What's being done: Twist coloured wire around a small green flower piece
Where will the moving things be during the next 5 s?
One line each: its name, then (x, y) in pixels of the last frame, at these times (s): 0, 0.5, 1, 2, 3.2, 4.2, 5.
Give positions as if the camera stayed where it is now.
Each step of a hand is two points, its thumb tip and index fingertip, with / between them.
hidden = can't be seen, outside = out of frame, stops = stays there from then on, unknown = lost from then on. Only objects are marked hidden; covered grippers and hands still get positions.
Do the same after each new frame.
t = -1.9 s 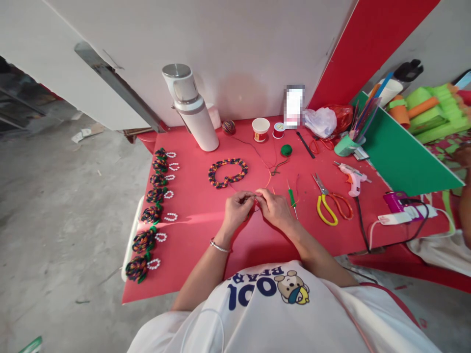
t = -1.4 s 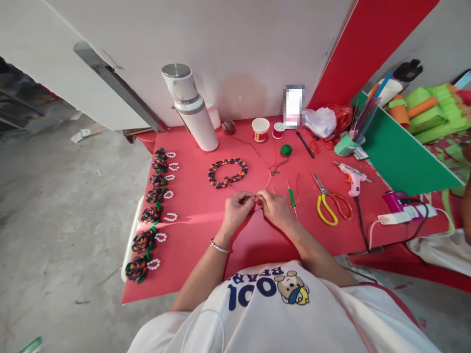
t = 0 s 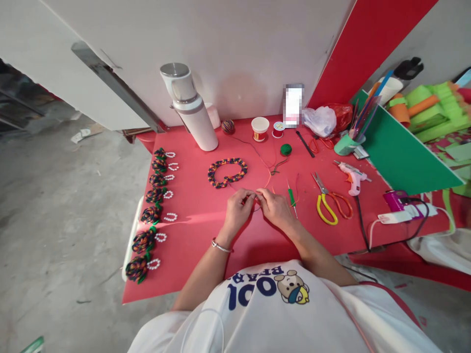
left hand: (253, 195)/(256, 198) (252, 196)/(256, 199) (252, 196)/(257, 199) (256, 199)/(257, 191) (254, 193)/(250, 189) (255, 194)/(251, 189) (257, 195)/(250, 185)

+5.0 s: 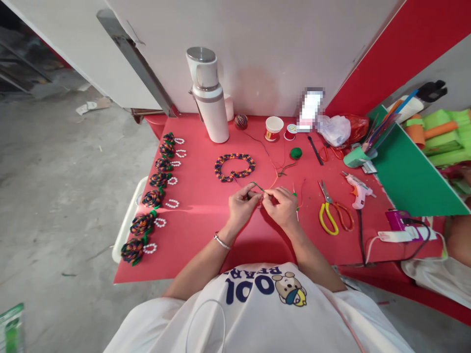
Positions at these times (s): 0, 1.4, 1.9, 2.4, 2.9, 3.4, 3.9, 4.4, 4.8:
small green flower piece: (253, 192) (255, 205) (254, 204) (241, 193) hidden hidden hidden hidden hidden
left hand: (264, 194)/(257, 184) (270, 204)/(269, 208) (256, 190)/(255, 196) (265, 197)/(263, 200) stops
right hand: (267, 194)/(262, 197) (264, 196)/(256, 186) (276, 186)/(272, 186) (267, 196)/(262, 197) (282, 183)/(276, 186) (268, 192)/(267, 190) (290, 180)/(283, 182) (271, 189)/(269, 187) (279, 184)/(274, 185)

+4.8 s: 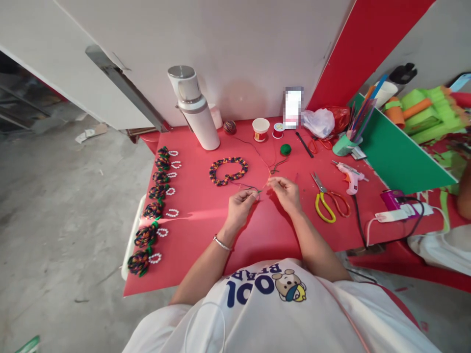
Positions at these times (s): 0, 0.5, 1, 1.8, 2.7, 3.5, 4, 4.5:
yellow and red handled scissors: (327, 198) (327, 198) (327, 198) (327, 198) (327, 198) (325, 200) (295, 225) (281, 220)
right hand: (270, 180)/(267, 182) (301, 168)/(293, 186) (259, 189)/(263, 198) (259, 192)/(256, 196) (290, 177)/(286, 171) (336, 203)/(338, 186) (296, 228)/(296, 194) (275, 231)/(277, 203)

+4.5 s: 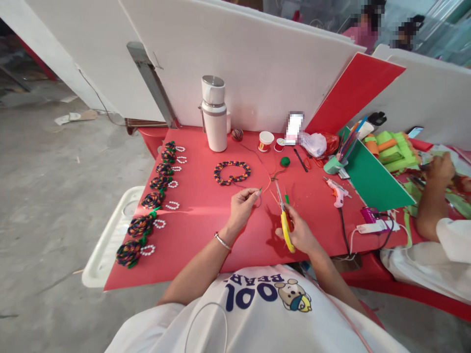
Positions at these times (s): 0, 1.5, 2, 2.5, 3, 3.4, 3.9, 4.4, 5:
yellow and red handled scissors: (285, 218) (321, 208) (316, 213) (316, 215) (288, 221) (280, 218) (280, 218) (294, 213) (305, 208)
left hand: (263, 191)/(260, 192) (266, 196)/(264, 199) (270, 197)/(266, 200) (268, 196)/(266, 198) (268, 196)/(265, 197) (265, 197)/(265, 199) (268, 200)/(269, 202) stops
right hand: (276, 230)/(278, 205) (308, 205)/(311, 200) (315, 210)/(317, 206) (323, 225)/(327, 210) (280, 222)/(285, 200) (271, 220)/(277, 199) (273, 222)/(275, 205) (284, 213)/(285, 201) (296, 207)/(303, 198)

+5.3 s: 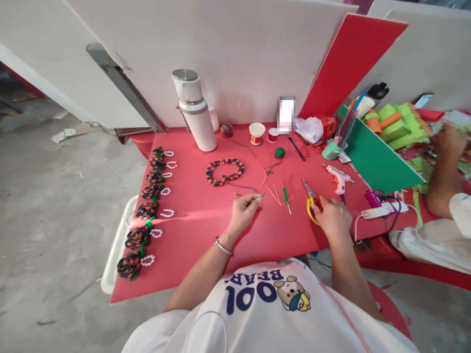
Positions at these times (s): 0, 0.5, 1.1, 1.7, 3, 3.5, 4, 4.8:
left hand: (264, 198)/(262, 202) (264, 199)/(263, 202) (266, 200)/(266, 202) (270, 203)/(267, 206) (270, 188)/(266, 192) (266, 190)/(263, 193) (269, 195)/(264, 197) (271, 194)/(266, 197)
right hand: (314, 202)/(317, 195) (277, 183)/(275, 192) (263, 194)/(262, 193) (267, 195)/(264, 191) (329, 190)/(342, 187) (331, 190)/(342, 186) (329, 188)/(343, 182) (309, 187)/(308, 184)

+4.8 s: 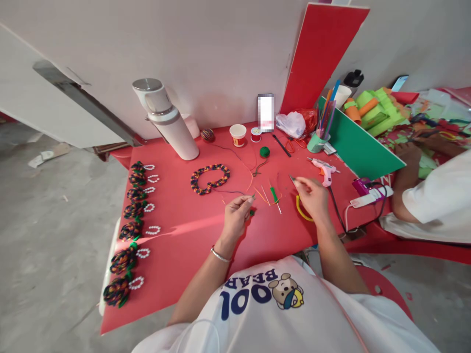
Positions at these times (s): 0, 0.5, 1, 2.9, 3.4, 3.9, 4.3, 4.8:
small green flower piece: (252, 213) (249, 213) (249, 212) (248, 212) (247, 212) (244, 211) stops
left hand: (254, 199)/(252, 201) (254, 198)/(253, 203) (247, 195)/(246, 200) (252, 197)/(252, 201) (245, 195)/(244, 200) (239, 192)/(238, 198) stops
right hand: (295, 185)/(294, 181) (253, 191)/(255, 197) stops

